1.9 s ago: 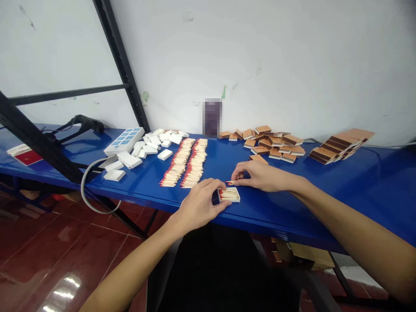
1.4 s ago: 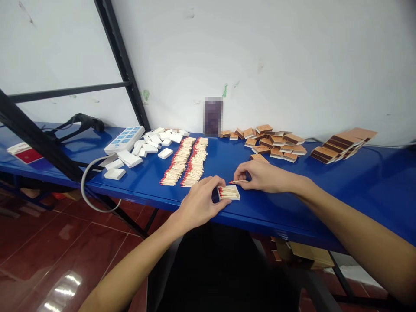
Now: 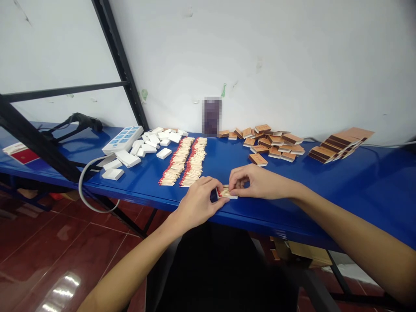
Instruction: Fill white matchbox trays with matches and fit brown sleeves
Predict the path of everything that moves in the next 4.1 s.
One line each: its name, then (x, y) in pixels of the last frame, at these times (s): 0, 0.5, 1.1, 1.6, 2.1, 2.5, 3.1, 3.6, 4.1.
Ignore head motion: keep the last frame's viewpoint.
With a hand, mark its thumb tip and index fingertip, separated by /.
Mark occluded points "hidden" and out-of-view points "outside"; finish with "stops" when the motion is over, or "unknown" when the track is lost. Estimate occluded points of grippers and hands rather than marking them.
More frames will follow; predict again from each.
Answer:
white matchbox tray: (228, 193) (227, 193) (228, 193) (228, 193) (224, 188) (221, 187) hidden hidden hidden
brown matchbox sleeve: (258, 159) (258, 159) (258, 159) (258, 159) (256, 158) (237, 181) (223, 191) (255, 161) (322, 147)
left hand: (229, 198)/(223, 195) (230, 198)/(225, 193) (229, 198)/(226, 192) (229, 199)/(226, 193) (226, 195)/(224, 186) (224, 194)/(222, 181) (227, 201)/(225, 181) (226, 197)/(229, 181) (226, 196)/(229, 187)
right hand: (230, 195)/(232, 196) (228, 196)/(228, 193) (227, 192)/(228, 192) (229, 184)/(232, 185) (256, 162)/(257, 158) (241, 189)/(237, 178) (229, 200)/(223, 187) (255, 167)/(253, 160) (323, 148)/(323, 149)

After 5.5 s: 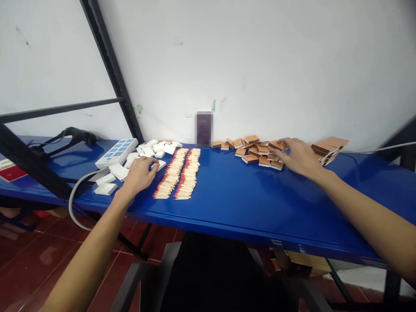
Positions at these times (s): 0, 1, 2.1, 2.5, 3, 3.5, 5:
white matchbox tray: (159, 165) (226, 222) (185, 213) (189, 219) (186, 217) (185, 214) (189, 212)
brown matchbox sleeve: (278, 146) (252, 180) stops
red-tipped matches: hidden hidden (190, 197) (191, 198) (188, 199) (185, 199) (186, 206)
left hand: (158, 163)/(158, 164) (220, 234)/(223, 223) (180, 222)/(182, 212) (181, 233)/(183, 222) (179, 227)/(182, 214) (180, 224)/(181, 210) (184, 222)/(179, 211)
right hand: (272, 150)/(274, 145) (196, 195)/(196, 195) (197, 198)/(197, 201) (197, 197)/(196, 196) (191, 200)/(191, 201) (190, 199)/(190, 201) (194, 206)/(198, 208)

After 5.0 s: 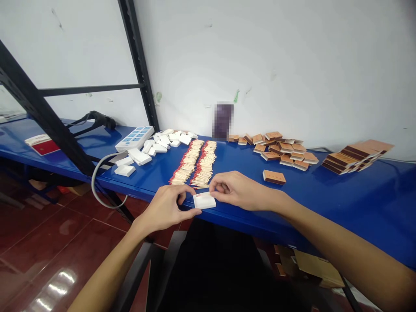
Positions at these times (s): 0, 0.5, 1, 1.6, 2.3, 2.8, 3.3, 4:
red-tipped matches: (203, 194) (205, 207) (205, 206) hidden hidden hidden hidden hidden
red-tipped match: hidden hidden (203, 189) (204, 190) (202, 201) (204, 203) hidden hidden
right hand: (212, 194)/(215, 197) (206, 186)/(208, 190) (209, 189)/(211, 193) (210, 190)/(214, 192) (212, 187)/(212, 188) (211, 187)/(212, 189) (211, 188)/(214, 191) (207, 188)/(208, 190)

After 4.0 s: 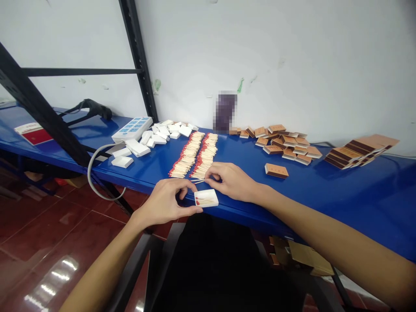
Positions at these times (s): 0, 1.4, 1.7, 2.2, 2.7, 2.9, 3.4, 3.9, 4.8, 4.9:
white matchbox tray: (206, 198) (203, 201) (202, 200) (202, 191) (204, 199) (204, 198) (203, 192) (203, 193) stops
red-tipped match: hidden hidden (198, 180) (200, 190) hidden hidden hidden hidden hidden hidden
red-tipped match: hidden hidden hidden hidden hidden (197, 180) (202, 179) (201, 189) hidden hidden
left hand: (202, 209)/(195, 196) (197, 210)/(192, 197) (196, 210)/(192, 197) (199, 200)/(193, 189) (200, 209)/(193, 196) (200, 208)/(194, 195) (199, 202)/(193, 191) (200, 203)/(194, 191) (198, 205)/(195, 191) (198, 206)/(195, 191)

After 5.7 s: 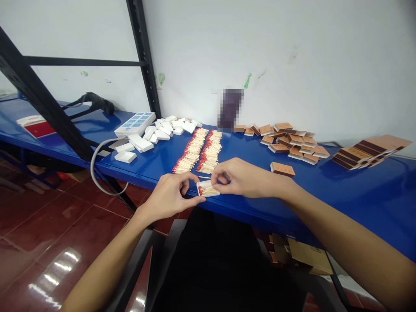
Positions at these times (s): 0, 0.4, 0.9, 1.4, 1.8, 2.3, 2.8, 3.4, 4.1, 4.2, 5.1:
red-tipped match: (205, 177) (205, 177) (205, 177) (203, 176) (205, 176) (208, 189) hidden hidden hidden hidden hidden
red-tipped match: hidden hidden hidden hidden hidden hidden hidden hidden (206, 171) (207, 171) (206, 187)
right hand: (218, 187)/(218, 190) (214, 190)/(214, 192) (214, 174)/(209, 177) (207, 174)/(208, 178) (212, 176)/(212, 181) (209, 174)/(209, 178) (214, 173)/(212, 179) (214, 174)/(216, 177) (214, 172)/(213, 176) (214, 171)/(214, 175) (213, 189)/(217, 194)

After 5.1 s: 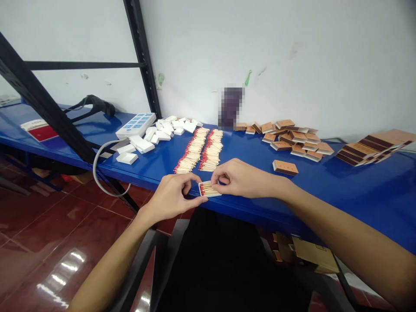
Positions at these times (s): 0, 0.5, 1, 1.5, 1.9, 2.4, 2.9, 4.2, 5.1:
red-tipped match: hidden hidden hidden (207, 171) (207, 171) (209, 180) hidden hidden hidden
right hand: (215, 189)/(219, 194) (215, 170)/(213, 174) (214, 171)/(214, 177) (218, 171)/(219, 177) (216, 172)/(216, 177) (217, 180)/(222, 186) (214, 170)/(214, 176) (217, 174)/(219, 178) (216, 174)/(218, 178)

